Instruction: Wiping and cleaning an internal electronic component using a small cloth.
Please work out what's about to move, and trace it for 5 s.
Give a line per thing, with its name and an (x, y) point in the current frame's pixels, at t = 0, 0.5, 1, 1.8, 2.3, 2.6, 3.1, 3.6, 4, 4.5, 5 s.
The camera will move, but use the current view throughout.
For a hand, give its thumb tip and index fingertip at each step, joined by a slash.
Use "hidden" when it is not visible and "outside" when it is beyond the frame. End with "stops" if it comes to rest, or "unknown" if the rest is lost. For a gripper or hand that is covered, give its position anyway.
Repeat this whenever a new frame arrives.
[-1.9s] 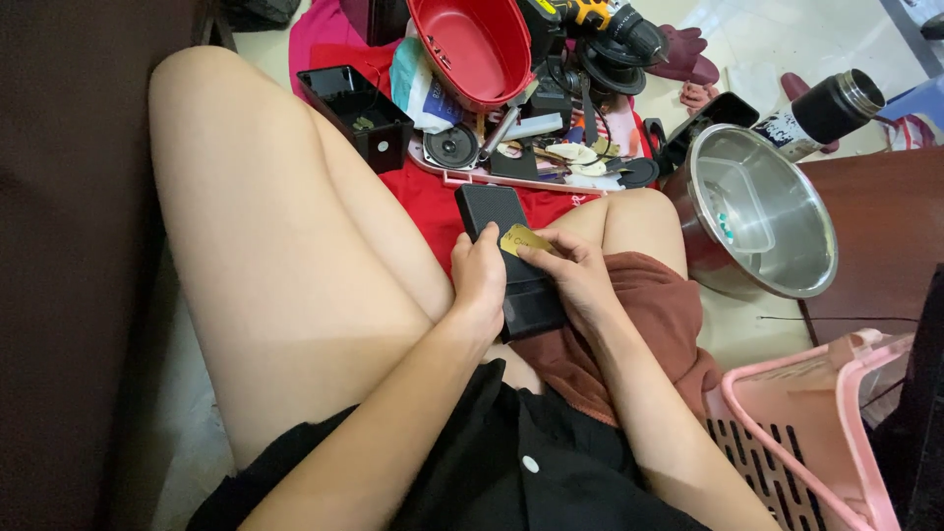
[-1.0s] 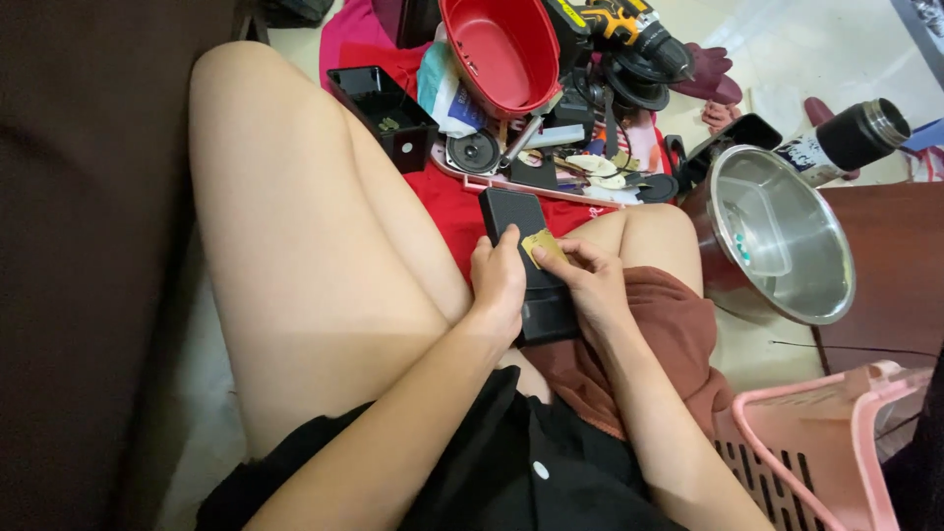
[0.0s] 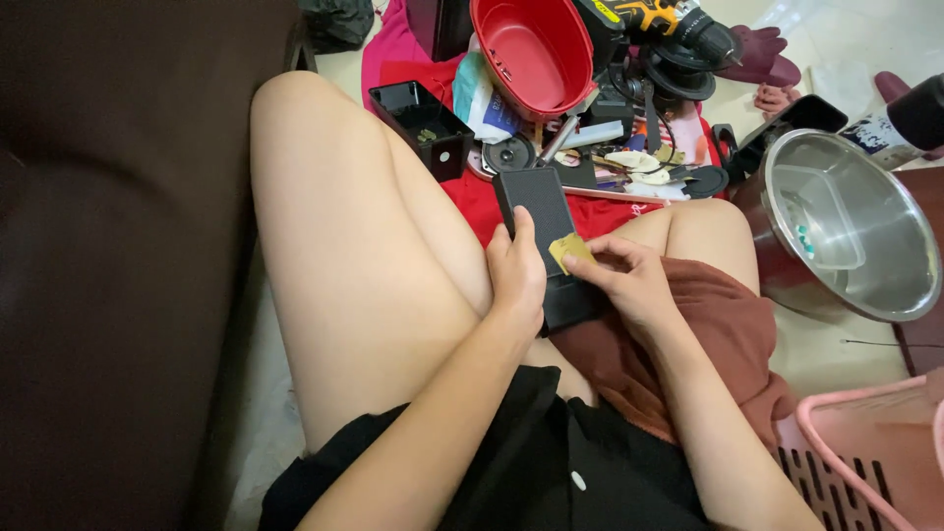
black plastic speaker housing: (550, 248) (554, 252) (548, 248) (559, 257) (559, 260) (560, 261) (560, 259) (562, 258) (541, 235) (538, 213) (547, 213)
small gold scraper card: (571, 252) (577, 246) (568, 263) (568, 268) (571, 261) (567, 267) (566, 274) (574, 249) (576, 245) (579, 254) (587, 252)
left hand: (525, 206)/(524, 217) (533, 205)/(518, 226) (523, 202)/(512, 221) (539, 203)/(517, 229) (535, 207)/(517, 231) (537, 208)/(519, 230) (540, 207)/(520, 232) (542, 206)/(525, 229) (517, 178)/(498, 199) (536, 184)/(526, 193) (558, 178)/(549, 189)
right hand: (561, 264)/(574, 253) (563, 252)/(576, 239) (559, 273)/(573, 257) (558, 278)/(570, 267) (560, 270)/(573, 260) (561, 276)/(574, 264) (558, 285)/(567, 274) (560, 259)/(569, 248) (564, 250)/(577, 243) (570, 264)/(580, 254) (577, 258)/(587, 254)

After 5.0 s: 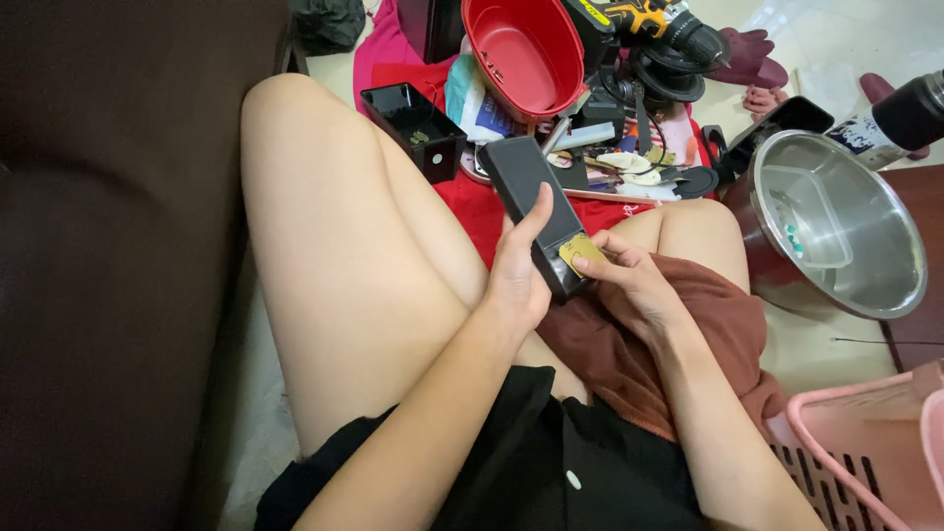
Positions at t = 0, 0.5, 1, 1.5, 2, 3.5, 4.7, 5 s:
black plastic speaker housing: (541, 217) (527, 242) (530, 247) stops
small gold scraper card: (581, 255) (573, 266) (570, 263) (572, 258) (572, 260) (568, 269) stops
left hand: (551, 182)/(543, 193) (548, 190)/(539, 217) (547, 208)/(543, 229) (551, 210)/(553, 230) (550, 211)/(553, 230) (550, 215)/(544, 234) (551, 215)/(552, 232) (552, 215)/(538, 233)
right hand: (571, 261)/(581, 257) (562, 278)/(571, 267) (560, 274)/(564, 263) (563, 267)/(569, 256) (563, 266)/(569, 258) (558, 277)/(563, 267) stops

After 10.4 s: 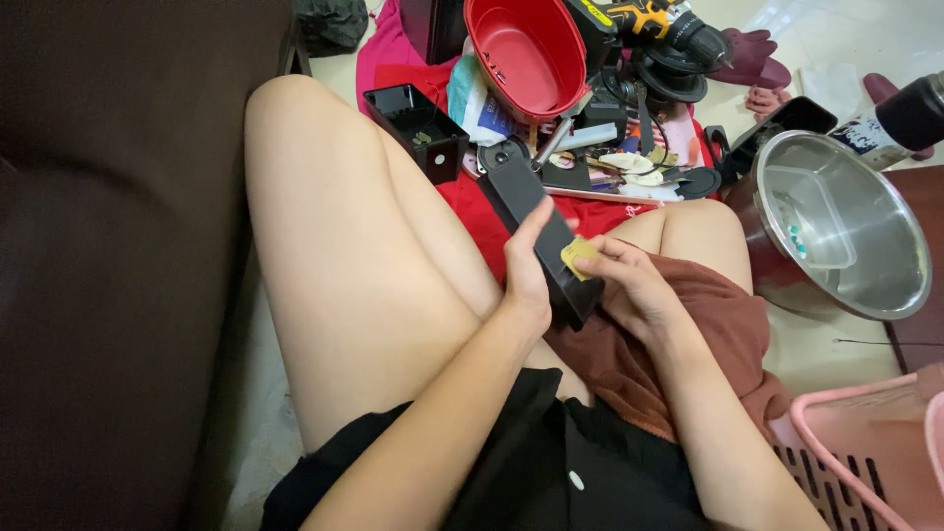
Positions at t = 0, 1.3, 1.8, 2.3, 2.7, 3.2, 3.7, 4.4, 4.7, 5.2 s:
black plastic speaker housing: (543, 240) (600, 291) stops
small gold scraper card: (581, 257) (633, 259) (611, 273) (615, 264) (612, 265) (610, 261) stops
left hand: (544, 192)/(566, 215) (606, 307)/(575, 281) (609, 318)/(567, 271) (609, 317)/(566, 272) stops
right hand: (577, 262)/(578, 254) (646, 271)/(647, 257) (609, 285)/(618, 261) (617, 273)/(629, 258) stops

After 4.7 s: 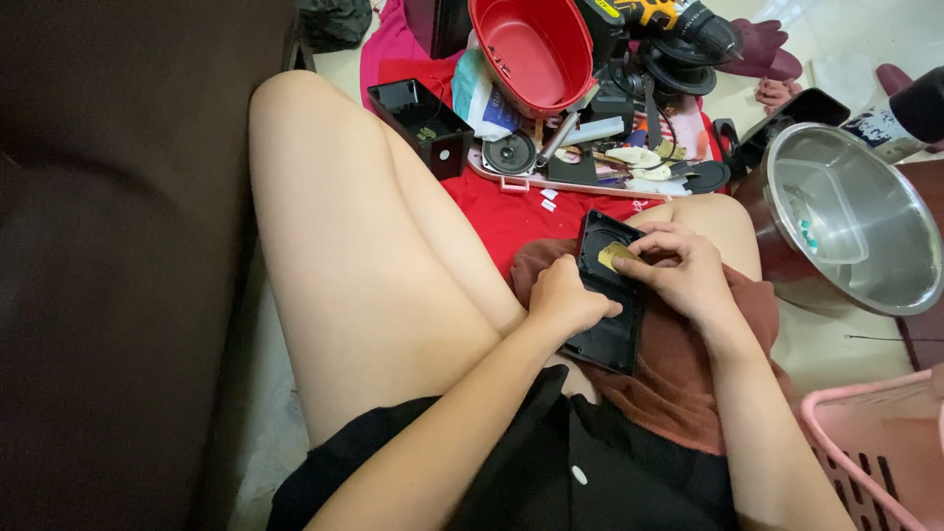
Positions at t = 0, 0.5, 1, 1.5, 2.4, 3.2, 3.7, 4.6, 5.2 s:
small gold scraper card: (615, 257) (616, 256) (619, 249) (609, 259) (620, 260) (623, 249) (613, 256) (626, 248) (635, 239)
left hand: (612, 311)/(575, 274) (614, 310)/(574, 274) (612, 311)/(575, 273) (614, 312)/(571, 269) (612, 310)/(573, 271) (613, 312)/(578, 272) (614, 312)/(576, 271) (614, 311)/(575, 268) (623, 309)/(583, 257)
right hand: (621, 269)/(631, 255) (622, 270)/(632, 256) (623, 261)/(635, 253) (617, 271)/(626, 257) (627, 268)/(631, 257) (624, 258)/(634, 251) (619, 266)/(631, 254) (631, 256)/(641, 252) (631, 247)/(645, 241)

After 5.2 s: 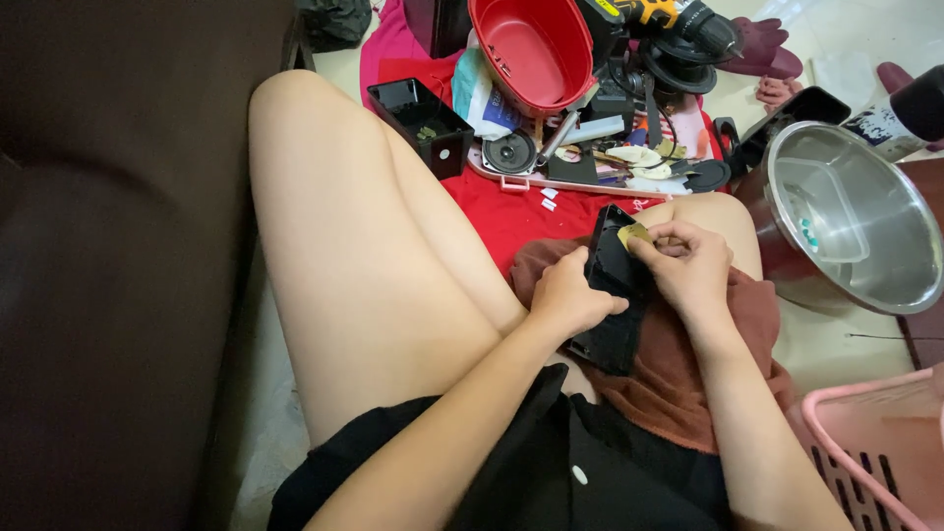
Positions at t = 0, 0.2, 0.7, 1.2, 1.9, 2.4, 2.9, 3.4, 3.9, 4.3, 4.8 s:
black plastic speaker housing: (612, 288) (613, 288) (611, 282) (583, 261) (577, 245) (572, 245) (568, 245) (583, 243) (580, 263) (572, 249) (578, 255)
small gold scraper card: (634, 237) (637, 239) (638, 229) (608, 255) (648, 220) hidden hidden hidden hidden hidden hidden
brown cloth: (670, 353) (670, 353) (670, 353) (670, 353) (670, 353) (670, 353) (670, 353) (676, 356) (697, 331) (678, 332) (682, 335)
left hand: (623, 307)/(583, 255) (619, 305)/(587, 258) (609, 287)/(585, 257) (575, 245)/(544, 247) (572, 219)/(548, 228) (577, 213)/(552, 232) (569, 218)/(547, 238) (566, 208)/(572, 217) (575, 247)/(576, 257) (583, 245)/(558, 244) (593, 245)/(571, 244)
right hand: (631, 245)/(645, 239) (637, 247)/(648, 242) (632, 236)/(648, 230) (602, 260)/(618, 255) (640, 226)/(651, 222) (588, 196)/(594, 186) (575, 212)/(581, 205) (652, 255)/(659, 239) (761, 255)/(728, 244) (570, 312)/(581, 314) (597, 279)/(600, 276)

